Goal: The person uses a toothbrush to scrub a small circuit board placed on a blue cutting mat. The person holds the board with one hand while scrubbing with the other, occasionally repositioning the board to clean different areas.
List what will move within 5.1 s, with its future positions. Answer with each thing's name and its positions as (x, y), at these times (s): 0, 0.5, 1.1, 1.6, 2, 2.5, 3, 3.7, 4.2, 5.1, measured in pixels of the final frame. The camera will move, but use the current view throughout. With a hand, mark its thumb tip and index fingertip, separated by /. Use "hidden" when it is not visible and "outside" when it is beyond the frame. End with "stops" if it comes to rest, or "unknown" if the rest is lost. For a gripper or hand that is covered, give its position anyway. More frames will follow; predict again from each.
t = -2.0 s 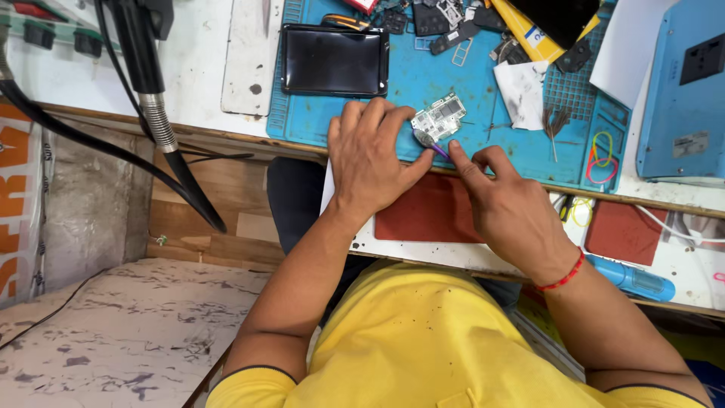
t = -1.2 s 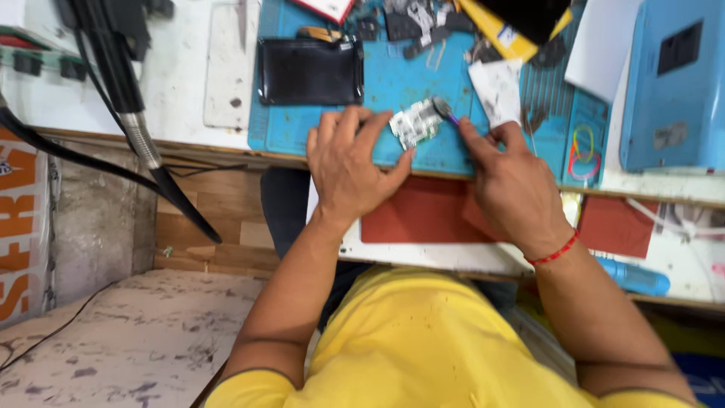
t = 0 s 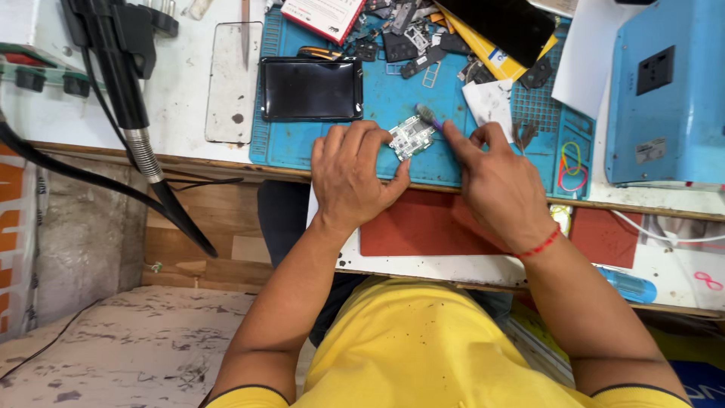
purple toothbrush: (439, 127) (435, 137) (421, 158) (425, 153) (423, 160) (414, 159) (388, 169) (408, 233) (391, 175) (402, 183)
left hand: (407, 163)/(389, 141) (406, 164)/(385, 151) (405, 160)/(385, 136) (403, 162)/(396, 122) (403, 161)/(395, 107) (402, 164)/(387, 103) (416, 211)/(391, 169) (385, 255)/(396, 233) (374, 209)/(382, 179) (384, 219)/(393, 182)
right hand: (467, 178)/(443, 130) (463, 187)/(438, 139) (453, 195)/(428, 155) (454, 198)/(434, 156) (456, 187)/(428, 148) (451, 195)/(420, 150) (424, 212)/(412, 177) (438, 229)/(431, 211) (431, 166)/(430, 126) (440, 150)/(426, 120)

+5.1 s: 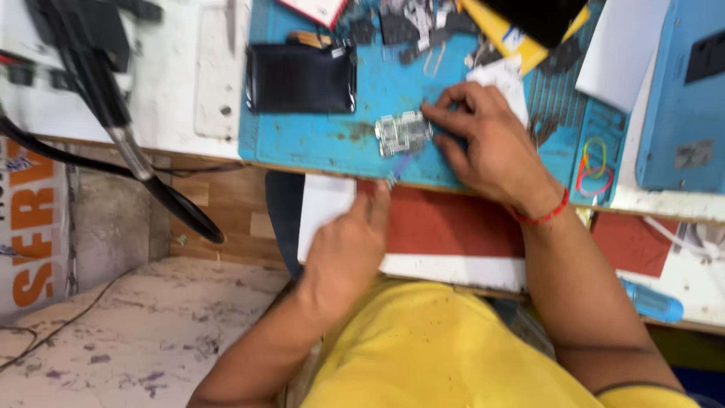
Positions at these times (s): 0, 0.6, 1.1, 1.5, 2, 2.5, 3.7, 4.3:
purple toothbrush: (394, 177) (375, 158) (375, 159) (381, 167) (358, 153) (359, 160) (377, 162) (392, 168)
left hand: (373, 215)/(384, 175) (361, 203)/(367, 164) (358, 210)/(367, 174) (357, 209)/(369, 175) (346, 203)/(353, 169) (341, 197)/(350, 165) (351, 202)/(366, 166) (357, 199)/(368, 160)
right hand: (438, 141)/(421, 108) (438, 144)/(426, 113) (432, 141)/(425, 108) (425, 145)/(420, 105) (413, 156)/(415, 115) (416, 154)/(413, 115) (422, 146)/(423, 109) (427, 145)/(425, 111)

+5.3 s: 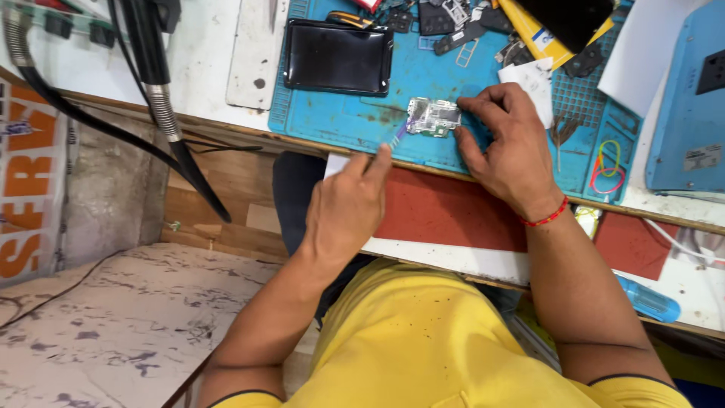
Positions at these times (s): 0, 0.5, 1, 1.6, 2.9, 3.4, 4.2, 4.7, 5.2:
purple toothbrush: (394, 141) (392, 137) (408, 152) (397, 136) (422, 150) (395, 142) (404, 161) (410, 159) (399, 149)
left hand: (379, 190)/(391, 156) (375, 184)/(388, 151) (375, 187)/(391, 154) (382, 182)/(394, 151) (397, 184)/(407, 154) (388, 185)/(396, 157) (378, 190)/(387, 157) (382, 187)/(396, 156) (377, 187)/(393, 153)

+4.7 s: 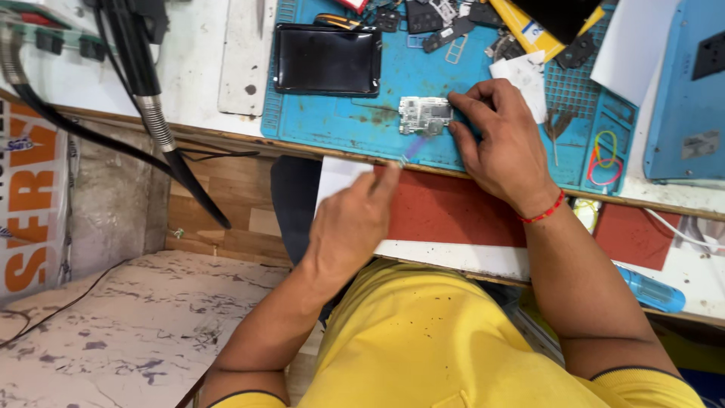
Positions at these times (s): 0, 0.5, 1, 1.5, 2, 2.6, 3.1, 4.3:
purple toothbrush: (404, 160) (393, 149) (397, 139) (393, 139) (407, 148) (393, 147) (388, 135) (487, 111)
left hand: (378, 188)/(390, 157) (373, 189)/(388, 154) (379, 183)/(394, 150) (381, 179)/(391, 147) (386, 189)/(397, 155) (373, 187)/(384, 152) (374, 181)/(387, 149) (418, 151)/(411, 76)
right hand: (454, 126)/(453, 98) (453, 128)/(452, 99) (453, 127)/(454, 100) (456, 127)/(457, 101) (453, 132)/(454, 100) (436, 141)/(438, 102) (453, 129)/(449, 98) (497, 142)/(498, 101)

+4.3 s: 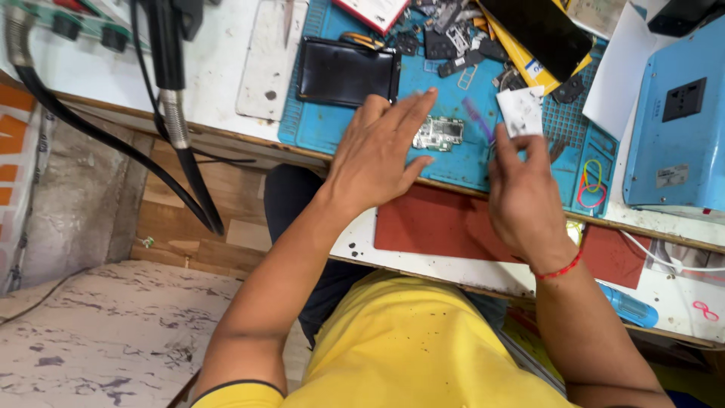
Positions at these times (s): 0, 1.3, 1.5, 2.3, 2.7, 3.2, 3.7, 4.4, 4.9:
purple toothbrush: (488, 134) (444, 161) (441, 166) (474, 134) (466, 146) (469, 138) (444, 160) (463, 142) (441, 156)
small circuit board: (438, 134) (442, 140) (442, 148) (442, 142) (436, 150) (440, 143) (443, 145) (439, 144) (437, 147)
left hand: (426, 165)/(428, 96) (426, 157)/(421, 108) (427, 164)/(417, 119) (431, 180)/(423, 159) (427, 178)/(421, 162) (428, 176)/(424, 157) (424, 176)/(423, 157) (435, 156)/(416, 132) unknown
right hand: (496, 162)/(499, 125) (469, 199)/(459, 148) (467, 193)/(453, 149) (474, 205)/(467, 146) (476, 193)/(462, 152) (489, 184)/(466, 152) (490, 181)/(463, 151) (499, 184)/(474, 154) (484, 179)/(454, 159)

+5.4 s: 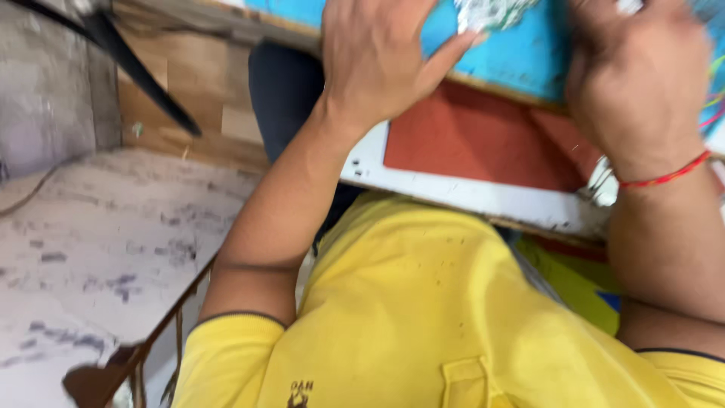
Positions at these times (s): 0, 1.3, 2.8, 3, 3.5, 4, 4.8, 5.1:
purple toothbrush: hidden (491, 24) (521, 8) outside (489, 25) (488, 12) (476, 30) (510, 17)
small circuit board: (493, 11) outside outside outside outside outside outside outside
left hand: (477, 40)/outside (468, 32)/outside (472, 33)/outside (468, 34)/outside (465, 38)/(461, 19) (465, 38)/(464, 31) (472, 35)/outside (467, 39)/outside
right hand: (549, 66)/(525, 5) (524, 93)/(516, 11) (531, 83)/(522, 2) (523, 98)/(523, 6) (518, 81)/(508, 1) (517, 85)/(500, 16) (506, 93)/(494, 17) (520, 103)/(523, 10)

